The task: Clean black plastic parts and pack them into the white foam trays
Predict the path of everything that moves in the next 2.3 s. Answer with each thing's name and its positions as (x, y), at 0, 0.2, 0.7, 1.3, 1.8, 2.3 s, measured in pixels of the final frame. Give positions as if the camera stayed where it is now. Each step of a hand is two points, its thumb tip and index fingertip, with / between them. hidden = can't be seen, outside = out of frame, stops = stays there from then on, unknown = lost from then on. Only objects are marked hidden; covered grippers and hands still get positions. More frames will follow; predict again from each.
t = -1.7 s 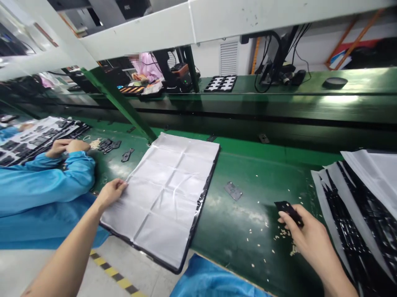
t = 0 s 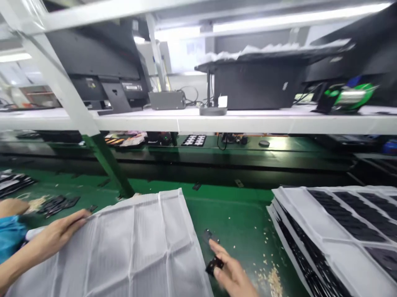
black tray lined with white foam: (124, 256) (117, 255) outside (216, 290) hidden hidden
flat black plastic part: (215, 266) (199, 277) (246, 241) (257, 200) hidden outside
left hand: (87, 222)/(88, 222) (94, 211)/(97, 212) (105, 192)/(100, 174) (152, 257)/(151, 244) (137, 245)/(147, 240) (106, 178)/(101, 154)
right hand: (217, 270)/(208, 258) (198, 287)/(197, 273) (242, 248)/(236, 236) (261, 221)/(255, 215) unknown

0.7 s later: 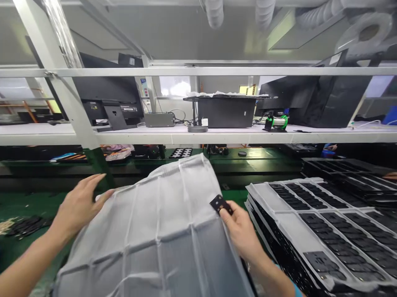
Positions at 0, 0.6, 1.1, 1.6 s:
black tray lined with white foam: (155, 239) (204, 221) (201, 209) (209, 158)
flat black plastic part: (221, 206) (226, 178) (254, 151) (306, 118)
left hand: (115, 191)/(108, 178) (150, 252)/(147, 244) (140, 235)/(147, 234) (128, 173)/(121, 158)
right hand: (218, 207)/(216, 207) (228, 189)/(225, 187) (252, 156)/(247, 157) (294, 122)/(295, 119)

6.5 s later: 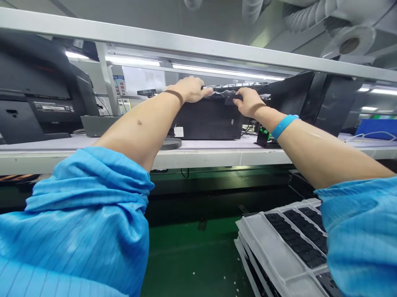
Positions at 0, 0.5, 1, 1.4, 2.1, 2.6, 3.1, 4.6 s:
flat black plastic part: hidden hidden hidden (140, 224) outside stops
left hand: (212, 94)/(204, 96) (202, 100)/(192, 105) (143, 235)/(141, 226) (151, 229)/(147, 226) (177, 294)/(179, 296) outside outside outside

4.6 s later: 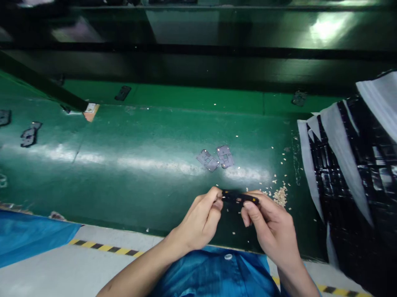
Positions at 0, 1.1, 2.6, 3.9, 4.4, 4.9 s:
flat black plastic part: (239, 198) (240, 208) (231, 213) (209, 190) (207, 163) (203, 165)
flat black plastic part: (225, 156) (225, 156) (225, 156) (225, 156) (225, 155) (223, 166)
left hand: (217, 201)/(222, 208) (234, 212)/(238, 223) (219, 203)/(215, 220) (199, 184)/(201, 188) (205, 169)/(209, 152) (213, 187)/(215, 172)
right hand: (246, 202)/(244, 215) (254, 202)/(245, 199) (241, 215)/(235, 212) (229, 189)/(227, 187) (227, 165)/(226, 147) (222, 173)/(222, 179)

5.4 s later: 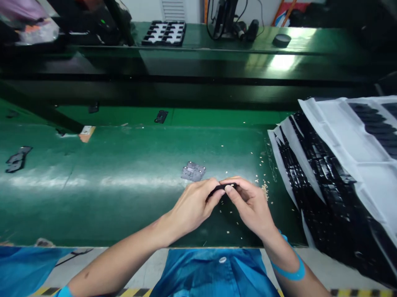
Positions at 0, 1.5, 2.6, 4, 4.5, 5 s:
flat black plastic part: (225, 187) (222, 195) (229, 195) (219, 200) (224, 204) (223, 217)
left hand: (220, 192)/(216, 200) (210, 190)/(212, 202) (213, 188)/(213, 201) (218, 198)/(217, 203) (221, 207)/(219, 214) (216, 216)/(215, 229)
right hand: (227, 188)/(220, 184) (229, 197)/(227, 211) (234, 199)/(231, 210) (232, 201)/(227, 189) (235, 195)/(231, 199) (233, 204)/(235, 214)

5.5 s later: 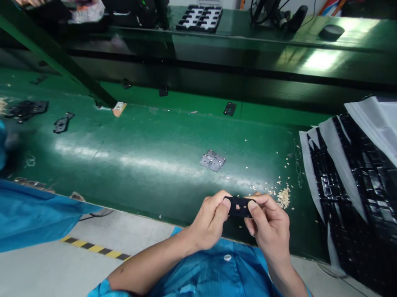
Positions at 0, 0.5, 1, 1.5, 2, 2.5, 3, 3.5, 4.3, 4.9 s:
flat black plastic part: (239, 207) (235, 211) (231, 213) (224, 209) (207, 172) (206, 159) (208, 162) stops
flat black plastic part: (230, 109) (230, 109) (230, 109) (230, 109) (230, 109) (230, 109) (230, 109) (230, 109) (267, 159) (284, 188)
left hand: (229, 199)/(230, 214) (225, 201)/(225, 216) (221, 198)/(219, 216) (216, 202)/(218, 217) (203, 169)/(204, 171) (202, 162)/(204, 158) (203, 168)/(207, 157) (260, 114)/(250, 111) (266, 164)/(256, 174) (265, 194)/(257, 203)
right hand: (250, 199)/(247, 206) (247, 207)/(242, 210) (240, 218)/(237, 212) (236, 202)/(232, 204) (221, 179)/(222, 165) (214, 167)/(205, 154) (213, 173)/(210, 158) (245, 174)/(239, 161) (287, 164)/(285, 157) (279, 184)/(271, 186)

